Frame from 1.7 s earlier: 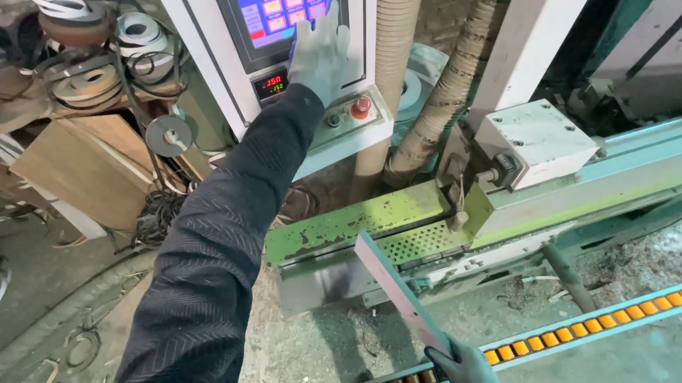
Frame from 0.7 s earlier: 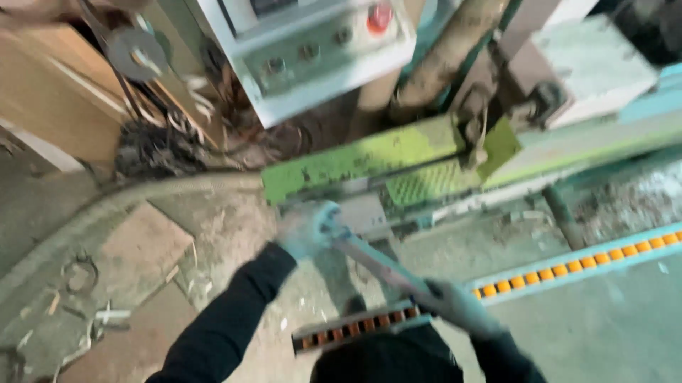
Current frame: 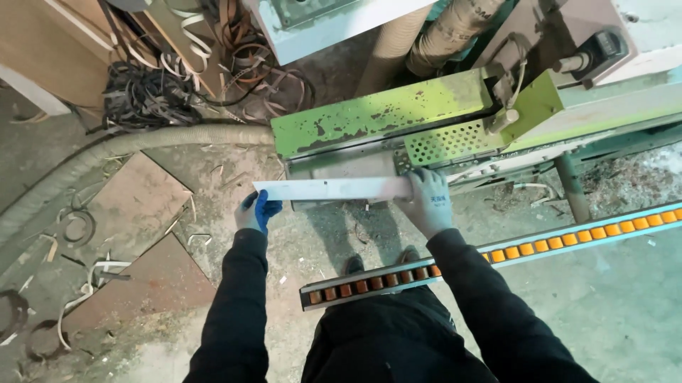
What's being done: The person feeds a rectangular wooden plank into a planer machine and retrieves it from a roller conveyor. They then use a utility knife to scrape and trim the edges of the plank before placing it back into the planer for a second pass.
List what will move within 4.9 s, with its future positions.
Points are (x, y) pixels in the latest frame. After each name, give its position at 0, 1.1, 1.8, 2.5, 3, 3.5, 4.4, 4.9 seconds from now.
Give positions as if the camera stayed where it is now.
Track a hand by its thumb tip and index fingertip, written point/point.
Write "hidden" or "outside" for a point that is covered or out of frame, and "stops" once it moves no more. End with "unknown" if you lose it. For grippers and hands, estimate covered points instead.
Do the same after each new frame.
long white wooden plank: (336, 189) (368, 153) (390, 147) (425, 132) hidden hidden hidden hidden
left hand: (266, 190)/(261, 192) (290, 179)/(291, 182) (326, 175)/(319, 179) (370, 187)/(371, 162) (482, 293)/(493, 260) (540, 276)/(564, 246) outside outside
right hand: (393, 198)/(407, 175) (353, 175)/(378, 158) (329, 193)/(356, 166) (379, 180)/(403, 163) (575, 263)/(569, 247) outside outside outside

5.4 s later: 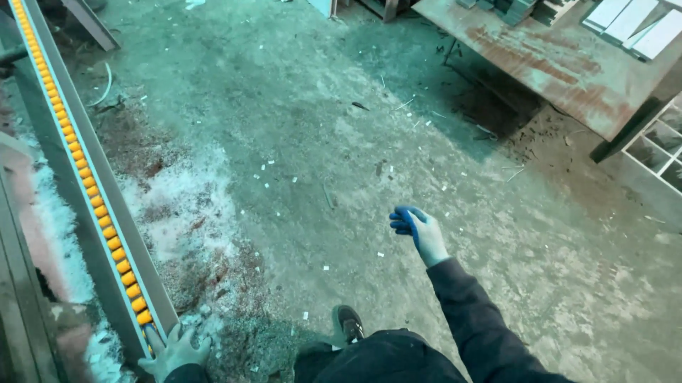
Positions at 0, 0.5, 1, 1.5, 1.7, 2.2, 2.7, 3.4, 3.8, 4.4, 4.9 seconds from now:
left hand: (212, 338)/(194, 330) (159, 223)/(152, 224) (129, 138)/(127, 137) (96, 112)/(91, 110) (91, 99)/(87, 98) (67, 52)/(66, 53) outside/(44, 4) outside outside outside outside
right hand: (404, 210)/(395, 209) (325, 139)/(322, 144) (267, 78)/(268, 84) (228, 6)/(227, 14) outside outside outside outside outside outside outside

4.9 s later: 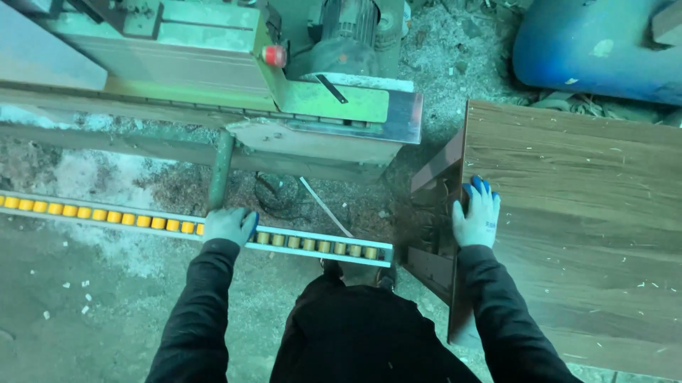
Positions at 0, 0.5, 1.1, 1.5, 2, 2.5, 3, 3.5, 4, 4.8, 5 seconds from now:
long white wooden plank: hidden hidden hidden hidden hidden hidden (320, 76) (344, 80) (471, 99) (205, 184) (267, 176)
black utility knife blade: (331, 88) (331, 88) (331, 88) (331, 88) (331, 88) (331, 88) (331, 88) (331, 88) (331, 88) (336, 82) (340, 76)
left hand: (256, 214)/(248, 211) (245, 208)/(240, 210) (236, 207)/(232, 221) (234, 207)/(230, 221) (235, 207)/(231, 220) (236, 203)/(231, 219) (233, 203)/(232, 221) (236, 204)/(235, 220) (247, 201)/(244, 205) (238, 164)/(217, 113) (271, 187)/(259, 146)
right hand: (454, 200)/(464, 182) (468, 197)/(479, 199) (471, 194)/(489, 185) (470, 193)/(488, 184) (469, 192)/(489, 184) (468, 189)/(488, 181) (462, 183)/(477, 178) (393, 111)/(399, 65) (517, 165)/(540, 158) (332, 88)/(342, 80) (337, 78)/(338, 73)

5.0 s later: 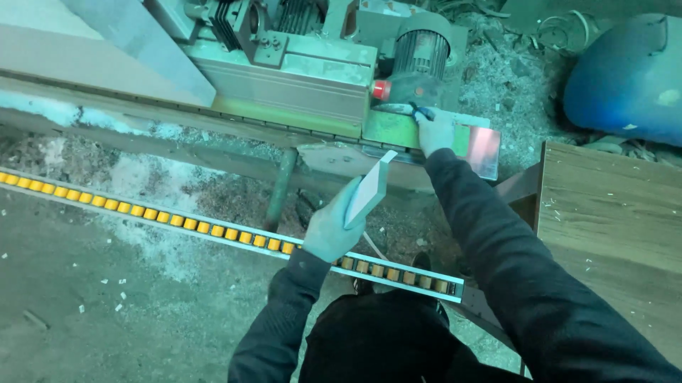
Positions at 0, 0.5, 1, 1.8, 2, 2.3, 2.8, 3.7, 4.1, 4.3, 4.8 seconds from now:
long white wooden plank: (357, 205) (414, 200) (421, 198) (421, 193) (420, 192) (418, 193) (383, 174) (410, 198) (404, 185) (367, 196) (267, 176)
black utility knife blade: (417, 110) (457, 190) (440, 189) (434, 187) (433, 186) (428, 184) (492, 186) (435, 158) (471, 183) (445, 203) (450, 192)
left hand: (366, 217)/(357, 176) (429, 214)/(419, 189) (435, 199)/(431, 195) (432, 187)/(426, 206) (431, 186)/(425, 207) (437, 207)/(423, 204) (392, 187)/(393, 175) (422, 210)/(421, 203) (415, 199)/(417, 187) (400, 176)/(408, 162) (87, 149)/(105, 152)
right hand: (414, 111)/(415, 106) (459, 213)/(461, 185) (445, 205)/(455, 182) (449, 210)/(457, 198) (451, 210)/(458, 199) (453, 208)/(460, 201) (487, 201)/(497, 196) (426, 164)/(428, 183) (449, 176)/(452, 164) (435, 212)/(442, 212) (483, 200)/(430, 214)

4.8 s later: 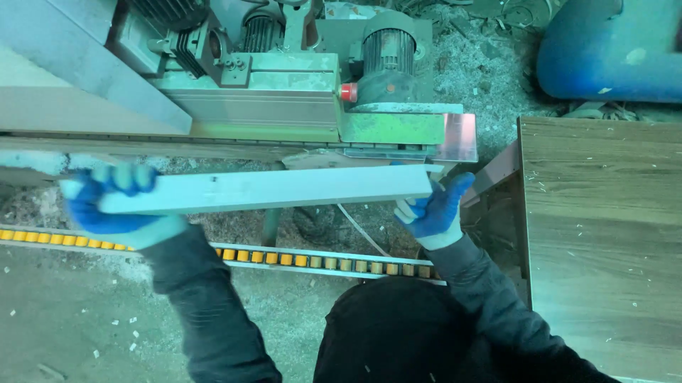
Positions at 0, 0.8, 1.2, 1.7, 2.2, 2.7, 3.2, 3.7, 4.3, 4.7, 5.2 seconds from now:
long white wooden plank: (256, 189) (420, 165) (397, 166) (408, 168) (406, 168) (405, 168) (367, 149) (384, 187) (394, 178) (346, 216) (250, 323)
black utility knife blade: (440, 177) (457, 143) (461, 139) (418, 142) (412, 142) (403, 150) (481, 173) (466, 125) (454, 180) (502, 160) (405, 136)
left hand: (74, 188)/(92, 189) (429, 191)/(400, 133) (413, 174)/(393, 141) (422, 178)/(410, 143) (420, 180)/(408, 150) (419, 183)/(406, 149) (409, 177)/(394, 138) (426, 210)/(416, 158) (418, 207)/(409, 156) (382, 248)/(351, 186) (341, 237)/(283, 214)
right hand: (467, 180)/(419, 202) (406, 180)/(422, 148) (452, 164)/(447, 163) (438, 173)/(423, 148) (439, 173)/(422, 146) (430, 172)/(418, 140) (481, 183)/(484, 179) (429, 137)/(433, 138) (434, 186)/(438, 158) (487, 157)/(503, 152) (415, 128)/(414, 114)

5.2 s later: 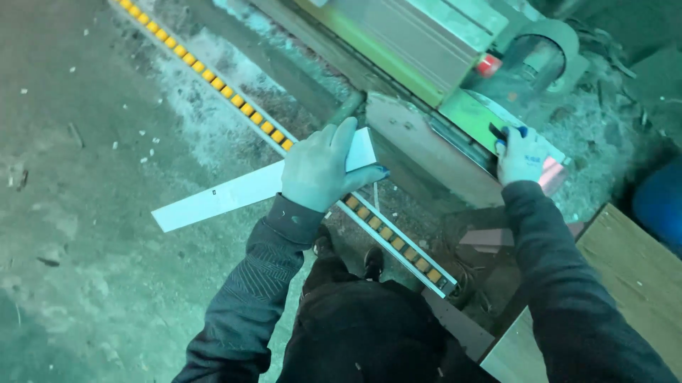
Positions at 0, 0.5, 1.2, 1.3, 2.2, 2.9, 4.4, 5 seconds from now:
long white wooden plank: (266, 183) (92, 110) outside outside outside outside outside outside
black utility knife blade: (498, 132) (369, 123) hidden hidden hidden hidden hidden hidden
left hand: (382, 172)/(352, 119) (112, 89)/(80, 47) outside outside outside outside outside outside
right hand: (497, 143)/(506, 130) (265, 191)/(270, 166) (4, 43)/(2, 1) outside outside outside outside outside

